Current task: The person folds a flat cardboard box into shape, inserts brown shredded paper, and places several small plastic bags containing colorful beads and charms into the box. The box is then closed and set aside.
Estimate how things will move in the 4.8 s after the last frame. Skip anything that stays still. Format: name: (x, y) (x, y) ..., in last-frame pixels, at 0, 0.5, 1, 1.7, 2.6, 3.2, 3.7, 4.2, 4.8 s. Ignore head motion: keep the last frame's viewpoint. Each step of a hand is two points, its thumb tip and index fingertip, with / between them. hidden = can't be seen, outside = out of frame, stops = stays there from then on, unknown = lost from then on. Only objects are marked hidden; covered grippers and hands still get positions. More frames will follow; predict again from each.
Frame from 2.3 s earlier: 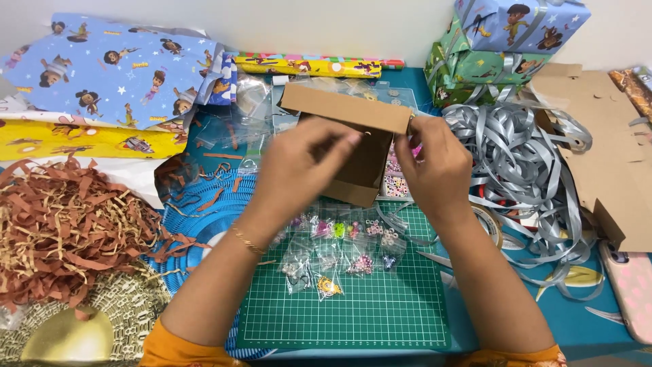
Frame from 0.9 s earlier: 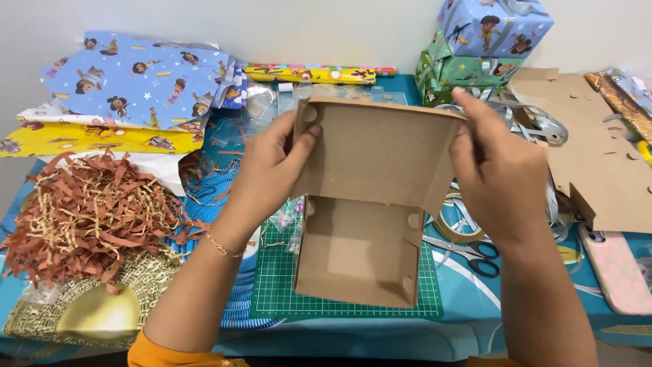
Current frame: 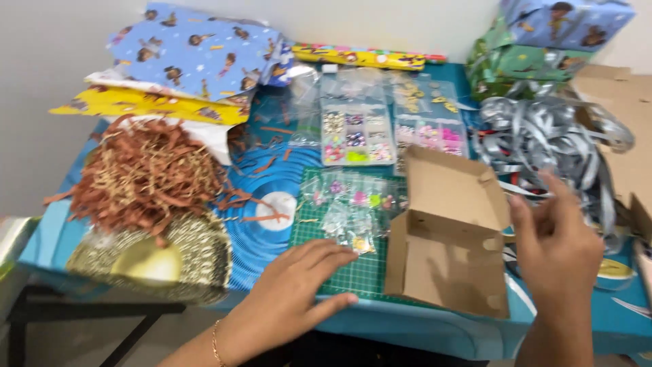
bunch of brown and tan shredded paper: (153, 173) (153, 173) (163, 161) (194, 121) (633, 172) (427, 261) (461, 273) (459, 265) (430, 259)
left hand: (355, 292)/(357, 250) (176, 202)/(161, 186) (178, 199)/(157, 164) (126, 177)/(94, 165) (326, 255)/(306, 187) (374, 255)/(377, 257) (440, 258)/(444, 250) (427, 265)/(441, 217) (297, 253)/(288, 220)
right hand: (508, 205)/(536, 176) (219, 228)/(209, 197) (202, 171)/(187, 156) (254, 86)/(244, 81) outside (434, 283)/(427, 265) (482, 260)/(485, 230) (493, 248)/(490, 215) (440, 273)/(428, 261)

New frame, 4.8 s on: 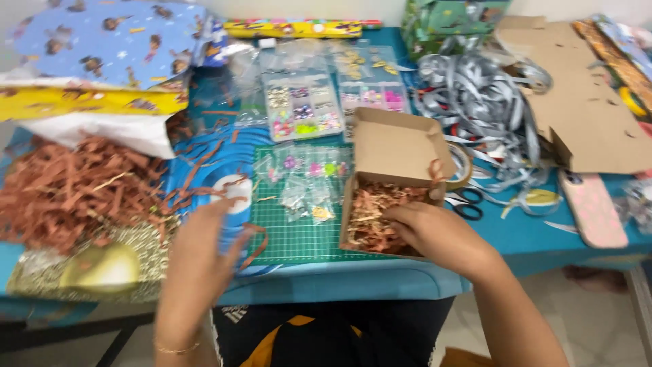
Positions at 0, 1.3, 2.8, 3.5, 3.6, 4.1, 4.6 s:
brown cardboard box: (394, 181) (394, 181) (394, 181) (251, 179) (260, 180) (266, 194) (270, 193)
bunch of brown and tan shredded paper: (379, 214) (267, 214) stops
small bag with gold charms: (321, 212) (321, 212) (311, 209) (338, 206) (348, 203) (257, 223) (254, 229)
left hand: (252, 232)/(239, 201) (187, 204)/(190, 180) (166, 249)/(161, 224) (216, 239)/(203, 190) (223, 241)/(214, 193) (220, 241)/(198, 202) (253, 290)/(192, 188)
right hand: (394, 227)/(383, 219) (386, 279)/(388, 248) (317, 215)/(328, 182) (336, 211)/(342, 194) (352, 203)/(358, 184) (276, 233)/(277, 210) (337, 206)/(327, 180)

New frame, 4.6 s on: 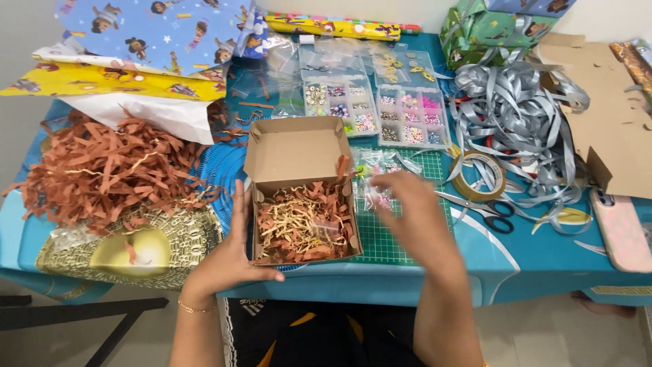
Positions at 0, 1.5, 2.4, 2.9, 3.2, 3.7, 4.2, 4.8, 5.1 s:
brown cardboard box: (303, 189) (274, 178) (310, 181) stops
small bag with silver charms: hidden hidden (376, 205) (318, 210) (321, 216) stops
left hand: (290, 284)/(236, 177) (263, 252)/(203, 178) (302, 262)/(268, 178) (302, 259)/(263, 177) stops
right hand: (377, 208)/(369, 180) (352, 188)/(349, 162) (392, 209)/(389, 202) (325, 218)/(323, 220) (346, 226)/(347, 220) (342, 183)/(342, 170) (340, 199)/(336, 192) (324, 200)/(323, 184) (347, 181)/(340, 158)

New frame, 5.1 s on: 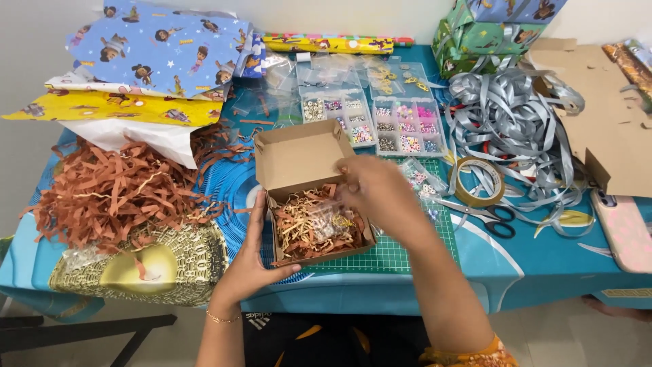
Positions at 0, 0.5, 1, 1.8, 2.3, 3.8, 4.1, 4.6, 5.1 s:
small bag with purple beads: (381, 179) (381, 172) (288, 223) (299, 235) stops
small bag with silver charms: hidden (382, 215) (382, 215) (378, 208) (313, 225) (318, 243) stops
small bag with pink and white beads: (410, 227) (410, 227) (410, 227) (410, 227) (410, 227) (346, 211) (340, 220) (340, 229) (340, 238)
left hand: (302, 270)/(261, 189) (302, 265)/(262, 192) (301, 268)/(262, 193) (284, 241)/(261, 192) (298, 251)/(264, 190) (289, 245)/(254, 184) stops
right hand: (346, 193)/(339, 171) (375, 176)/(375, 152) (283, 229)/(299, 230) (376, 215)/(373, 210) (317, 222)/(311, 217) (348, 215)/(339, 204) (342, 232)/(330, 214) (324, 237)/(315, 224) (397, 190)/(400, 175)

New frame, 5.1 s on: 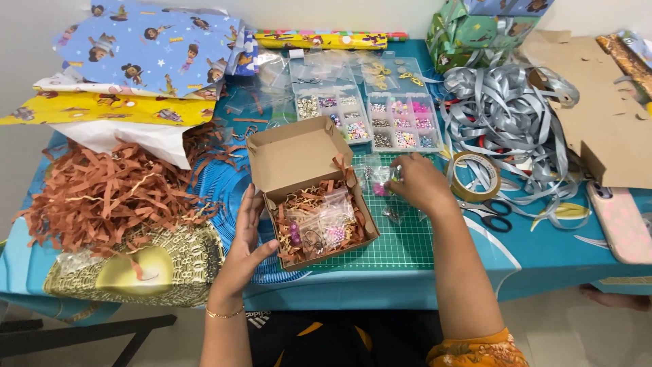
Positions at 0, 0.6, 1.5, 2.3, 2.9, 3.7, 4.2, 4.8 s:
small bag with neon green beads: (395, 177) (349, 187) (292, 225) stops
small bag with pale beads: (369, 169) hidden hidden (361, 168) (319, 206) (314, 212) (314, 212) hidden
small bag with metal rings: (393, 214) (393, 214) (393, 214) (393, 214) (393, 214) (393, 214) (400, 195) (330, 207)
right hand: (391, 185)/(394, 169) (346, 200)/(339, 174) (366, 178)/(372, 161) (362, 184)/(355, 168) (322, 212)/(311, 206) (399, 184)/(394, 170) (398, 201)/(391, 192) (330, 208)/(319, 200)

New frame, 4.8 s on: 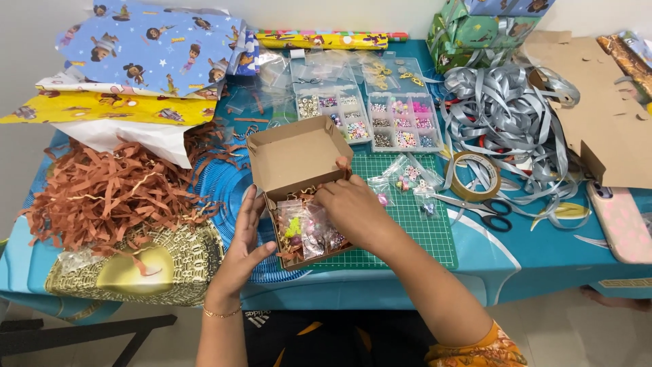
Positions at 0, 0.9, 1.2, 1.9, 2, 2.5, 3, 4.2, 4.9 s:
small bag with bright pink beads: (382, 196) (385, 179) (299, 232) (299, 249) stops
small bag with multicolored beads: (401, 182) (401, 182) (401, 182) (401, 172) (402, 170) (395, 169) (342, 214) (339, 222) (339, 222)
small bag with white and pink beads: (411, 171) (411, 171) (411, 171) (411, 171) (411, 171) (411, 171) (411, 171) (389, 183) (324, 224)
right hand: (331, 208)/(319, 200) (382, 191)/(379, 165) (303, 234)/(295, 227) (393, 186)/(414, 161) (395, 183)/(413, 161) (390, 177)/(396, 170) (344, 210)/(346, 200) (383, 187)/(385, 185) (423, 171)/(422, 164)

